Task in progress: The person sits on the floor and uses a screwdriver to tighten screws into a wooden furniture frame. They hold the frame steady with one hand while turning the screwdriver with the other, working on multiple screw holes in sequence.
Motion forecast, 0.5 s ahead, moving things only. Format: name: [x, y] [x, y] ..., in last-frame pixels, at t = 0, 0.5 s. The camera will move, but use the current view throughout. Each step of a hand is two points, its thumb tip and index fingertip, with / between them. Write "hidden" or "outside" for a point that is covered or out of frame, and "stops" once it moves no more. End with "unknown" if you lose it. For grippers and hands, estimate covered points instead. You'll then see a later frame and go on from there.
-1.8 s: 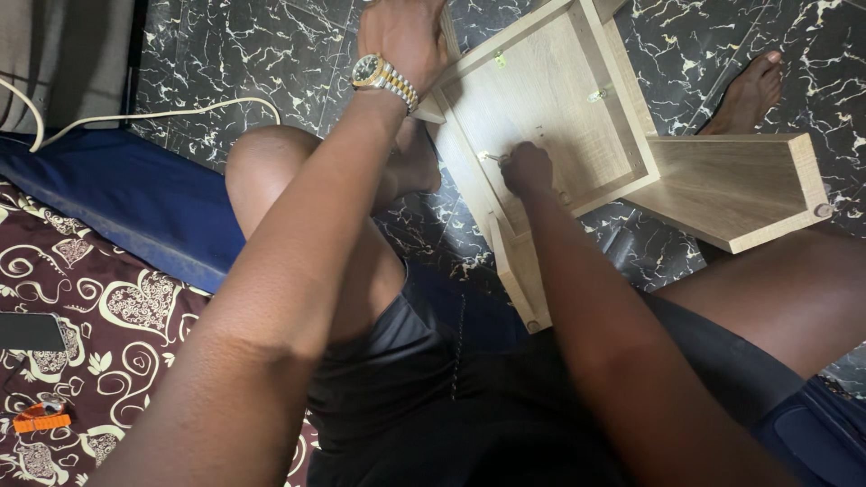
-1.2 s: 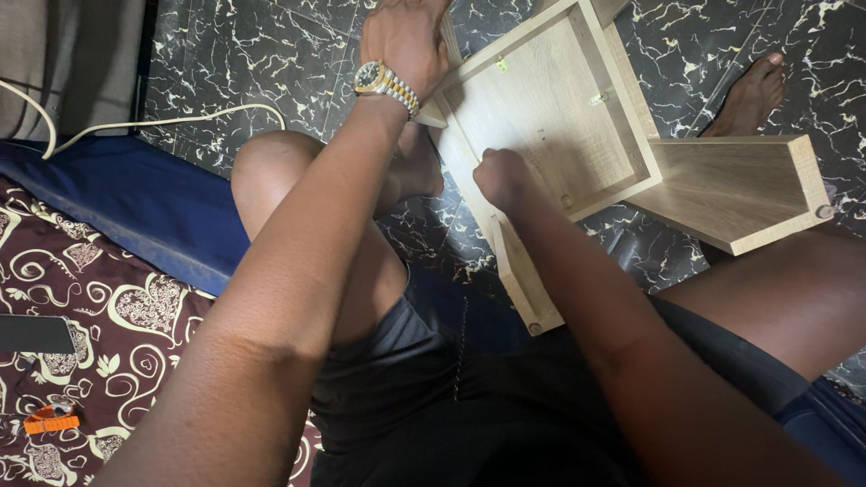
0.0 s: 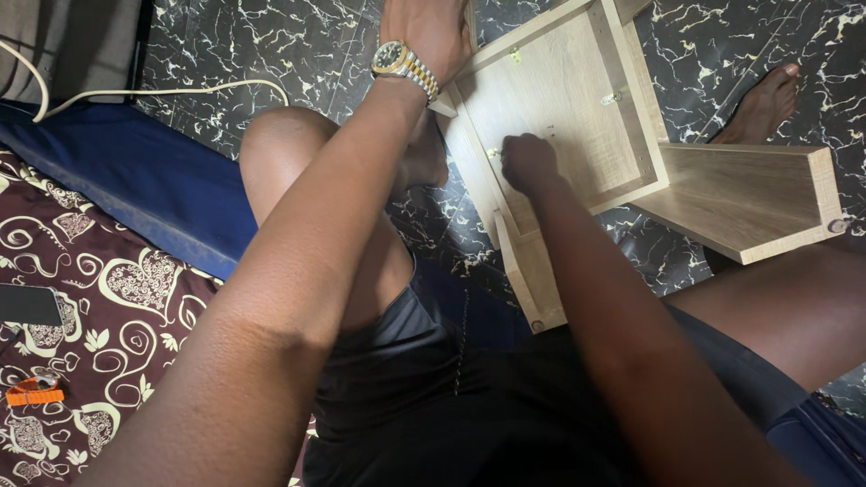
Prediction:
right hand: [507, 156]/[507, 154] [507, 178]/[502, 167]

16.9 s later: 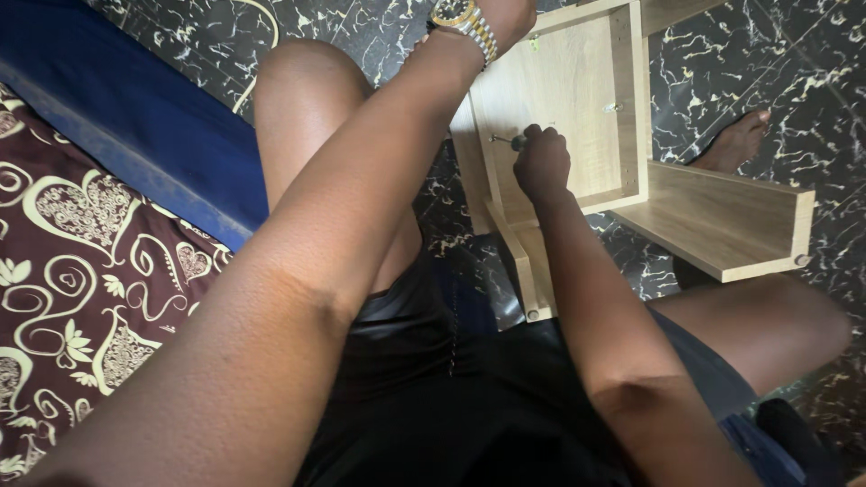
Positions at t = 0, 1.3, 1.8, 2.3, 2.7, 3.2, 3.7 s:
light wooden table frame with legs: [575, 135] hidden [593, 135] [601, 149] stops

